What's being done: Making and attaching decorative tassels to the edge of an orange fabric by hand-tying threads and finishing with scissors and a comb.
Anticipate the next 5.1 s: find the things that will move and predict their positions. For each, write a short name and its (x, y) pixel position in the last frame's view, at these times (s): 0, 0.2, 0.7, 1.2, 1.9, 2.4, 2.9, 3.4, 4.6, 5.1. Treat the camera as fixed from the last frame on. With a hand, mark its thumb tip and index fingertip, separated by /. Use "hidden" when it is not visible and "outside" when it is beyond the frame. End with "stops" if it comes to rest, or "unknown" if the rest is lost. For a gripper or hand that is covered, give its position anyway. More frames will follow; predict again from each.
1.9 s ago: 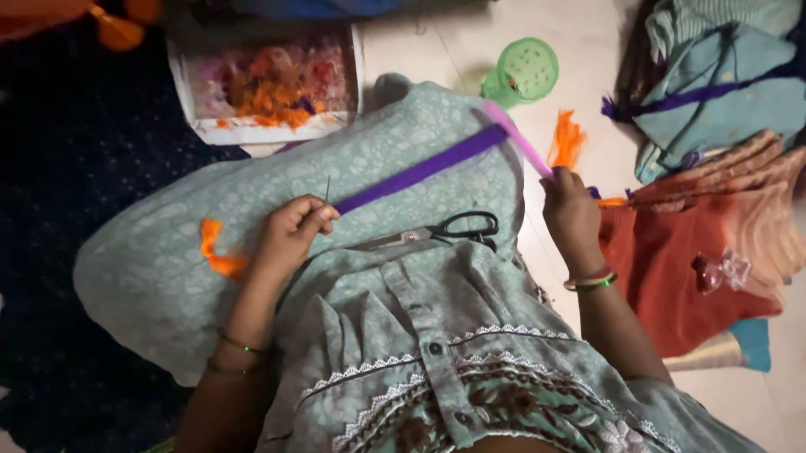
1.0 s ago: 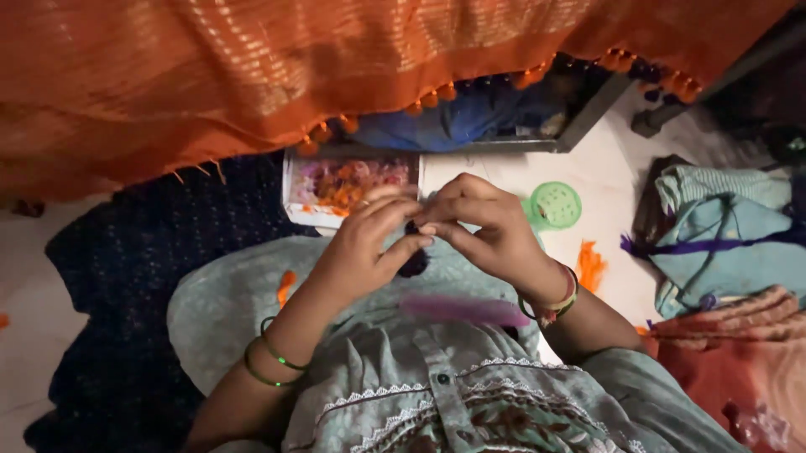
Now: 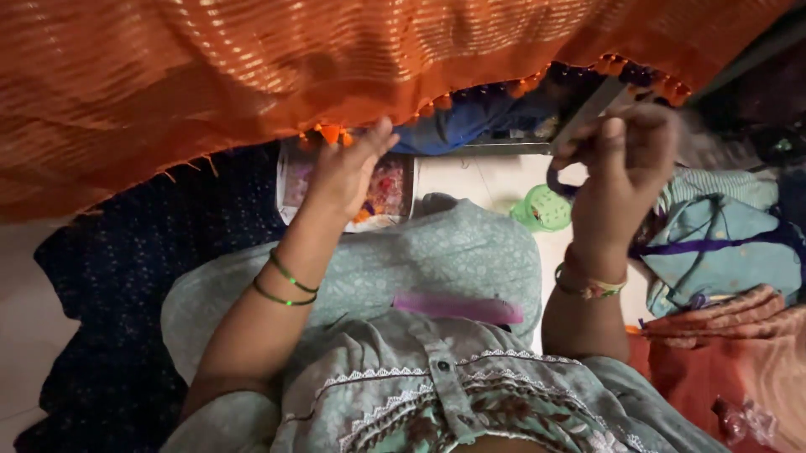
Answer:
purple thread bundle: (558, 180) (510, 191) (470, 190) (425, 173) (414, 147) (413, 138) (408, 149) (398, 170) (422, 165) (417, 177)
orange fabric with tassels: (353, 65) (349, 67) (344, 66) (335, 76) (321, 78) (324, 79) (323, 82) (322, 77) (349, 61) (359, 59)
left hand: (387, 131)/(377, 93) (368, 106)/(384, 108) (393, 125)/(388, 115) (401, 138)/(395, 125) (403, 143)/(393, 138) (404, 143)/(396, 135) (405, 144)/(401, 144) (407, 146)/(404, 137) (421, 124)/(446, 128) (433, 126)/(444, 125)
right hand: (612, 118)/(612, 126) (563, 133)/(567, 129) (511, 139)/(514, 135) (443, 138)/(429, 124) (436, 124)/(421, 118) (437, 124)/(420, 116) (435, 125)/(420, 116) (431, 130)/(415, 123) (442, 141)/(451, 127) (456, 133)/(467, 127)

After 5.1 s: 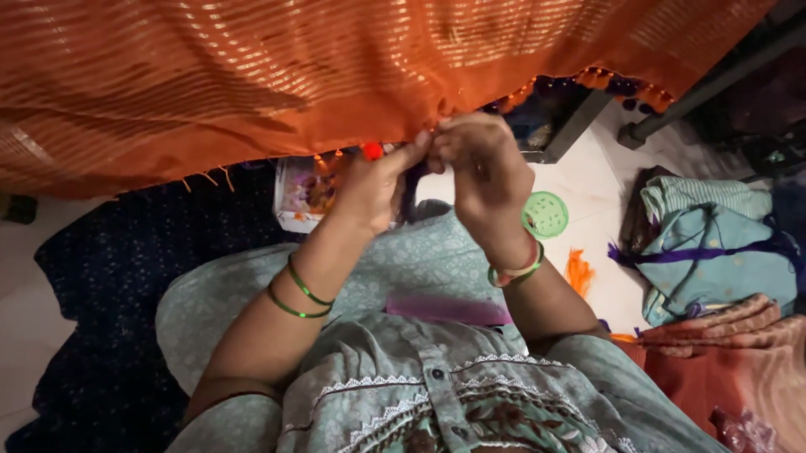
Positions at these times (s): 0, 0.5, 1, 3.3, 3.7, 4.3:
purple thread bundle: (412, 186) (406, 198) (407, 191) (484, 86) (548, 146) (388, 195)
orange fabric with tassels: (359, 73) (357, 81) (359, 87) (349, 88) (344, 85) (350, 81)
left hand: (425, 138)/(436, 136) (423, 140)/(431, 141) (429, 133)/(432, 137) (415, 129)/(421, 136) (410, 130)/(419, 117) (391, 140)/(404, 139)
right hand: (448, 143)/(458, 137) (470, 117)/(479, 113) (480, 91)/(495, 87) unknown

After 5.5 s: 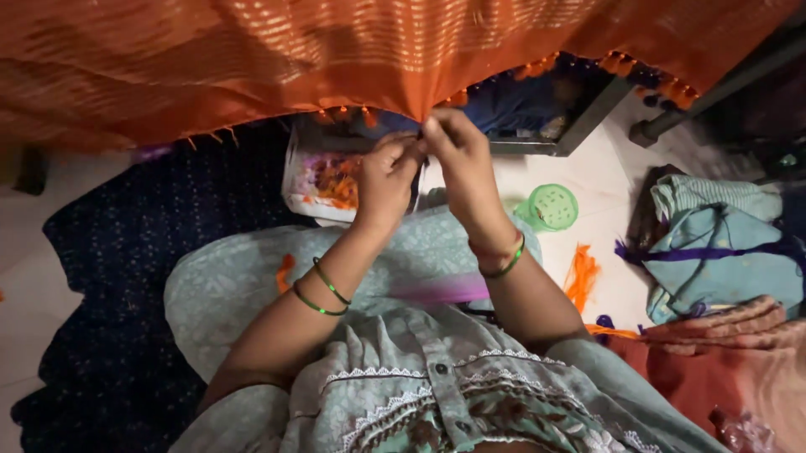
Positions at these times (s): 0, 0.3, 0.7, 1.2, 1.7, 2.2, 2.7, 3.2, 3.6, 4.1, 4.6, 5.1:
purple thread bundle: (417, 176) (416, 168) (417, 188) (398, 172) (404, 172) (402, 174) (409, 176) (402, 186) (407, 176) (406, 174) (406, 171) (405, 179)
orange fabric with tassels: (365, 53) (373, 51) (357, 42) (353, 42) (351, 45) (359, 42) (364, 46) (362, 52) (358, 50) stops
thin gold thread: hidden hidden (466, 12) (467, 12) (469, 13) (466, 21) (456, 133) hidden hidden hidden hidden hidden
left hand: (423, 143)/(426, 141) (418, 137)/(413, 126) (418, 135)/(430, 140) (412, 126)/(420, 128) (416, 130)/(422, 127) (415, 131)/(422, 130) (420, 130)/(427, 130) stops
right hand: (429, 124)/(426, 124) (443, 120)/(429, 137) (427, 152)/(417, 166) (470, 32)/(476, 28) (463, 24)/(476, 20) (477, 69)/(486, 58) (491, 107)/(498, 105) (505, 72)/(501, 58) (471, 41)/(467, 36) (463, 6)/(458, 6) outside (472, 16)/(487, 17)

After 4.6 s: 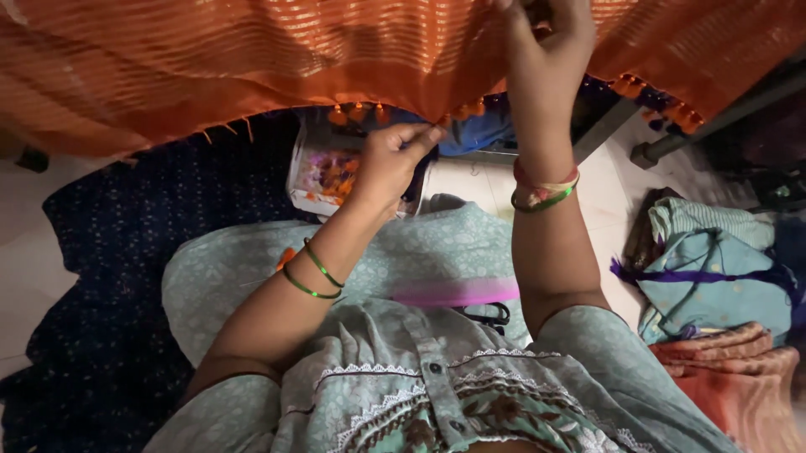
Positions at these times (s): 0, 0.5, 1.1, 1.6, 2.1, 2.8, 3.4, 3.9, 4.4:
purple thread bundle: (419, 176) (417, 184) (429, 174) (428, 174) (428, 174) (422, 169) (415, 175) (416, 172) (393, 187)
orange fabric with tassels: (378, 53) (381, 52) (393, 47) (392, 49) (388, 54) (361, 72) (362, 81) (360, 80) (363, 74)
thin gold thread: hidden hidden hidden hidden hidden (401, 155) (394, 152) (420, 174) hidden
left hand: (437, 133)/(444, 133) (439, 137)/(444, 137) (433, 138)/(443, 139) (419, 126)/(431, 127) (435, 138)/(445, 144) (427, 131)/(441, 139) (428, 129)/(441, 136) (425, 129)/(437, 135) (420, 132)/(429, 135)
right hand: outside (503, 32)/(516, 34) (496, 182)/(490, 183) (594, 172)/(585, 170) (519, 164)/(522, 155) (440, 215)/(446, 166) (421, 202)/(430, 201) (430, 203)/(444, 183) (455, 167)/(454, 162)

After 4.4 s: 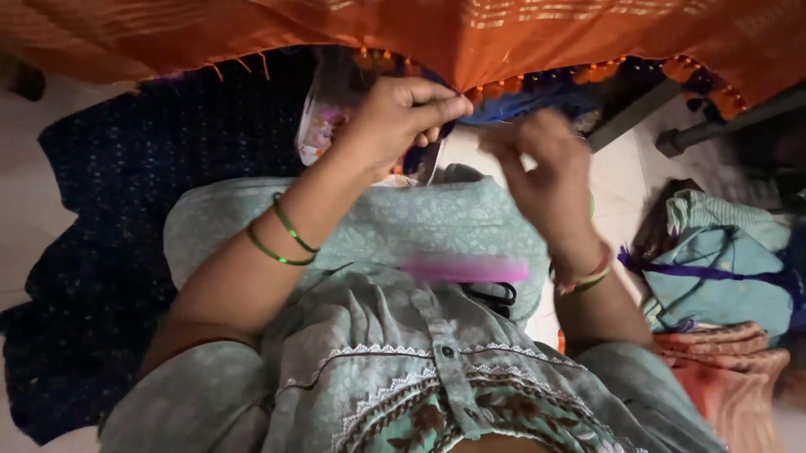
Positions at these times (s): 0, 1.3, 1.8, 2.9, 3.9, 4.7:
purple thread bundle: (418, 157) (420, 156) (430, 144) (449, 136) stops
orange fabric with tassels: (403, 25) (402, 20) (412, 17) outside (447, 9) (445, 11)
right hand: (491, 143)/(492, 138) (466, 99)/(469, 78) (491, 124)/(477, 114) (493, 119)/(476, 108) (489, 132)/(472, 123) (476, 108)/(478, 108)

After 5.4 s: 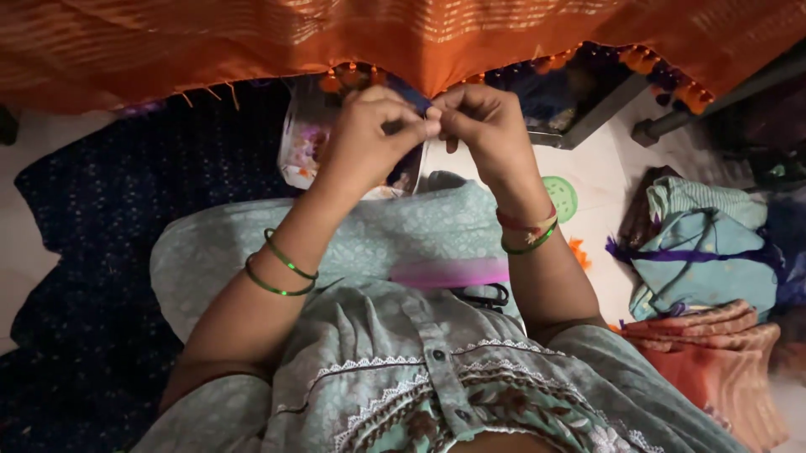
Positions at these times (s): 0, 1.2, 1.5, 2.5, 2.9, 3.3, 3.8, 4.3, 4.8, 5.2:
purple thread bundle: (408, 161) (416, 154) (414, 157) (411, 138) (410, 145) (408, 143) (396, 157) (416, 143) (409, 159) (407, 154)
left hand: (424, 118)/(414, 122) (425, 127)/(421, 122) (423, 122)/(416, 123) (430, 146)/(427, 137) (403, 118)/(412, 97) (405, 108)/(394, 112) (408, 117)/(402, 115) (420, 123)/(415, 120) (416, 117)/(408, 115) (412, 117)/(406, 121)
right hand: (436, 113)/(434, 113) (443, 123)/(438, 107) (435, 128)/(424, 106) (435, 121)/(440, 123) (441, 121)/(443, 117) (447, 122)/(427, 112) (450, 126)/(436, 113) (435, 120)/(431, 96) (426, 118)/(424, 74) (428, 123)/(422, 104)

